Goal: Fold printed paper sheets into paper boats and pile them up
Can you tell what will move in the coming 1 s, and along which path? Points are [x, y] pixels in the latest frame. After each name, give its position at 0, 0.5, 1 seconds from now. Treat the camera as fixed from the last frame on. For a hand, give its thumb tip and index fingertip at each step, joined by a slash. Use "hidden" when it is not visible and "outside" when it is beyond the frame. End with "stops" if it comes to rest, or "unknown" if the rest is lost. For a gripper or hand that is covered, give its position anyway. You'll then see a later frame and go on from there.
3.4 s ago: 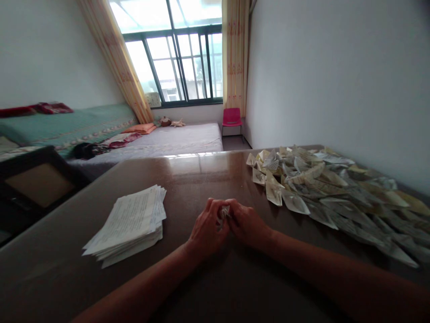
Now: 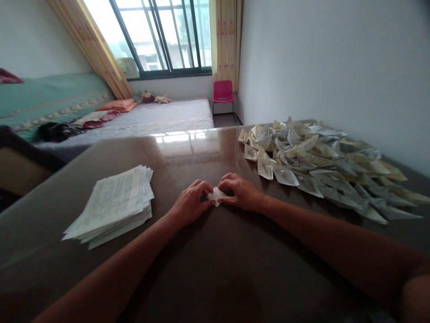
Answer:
left hand: [214, 201]/[214, 194] [215, 193]/[215, 189] [214, 190]/[214, 190]
right hand: [220, 201]/[220, 190] [218, 197]/[219, 192] [218, 190]/[219, 192]

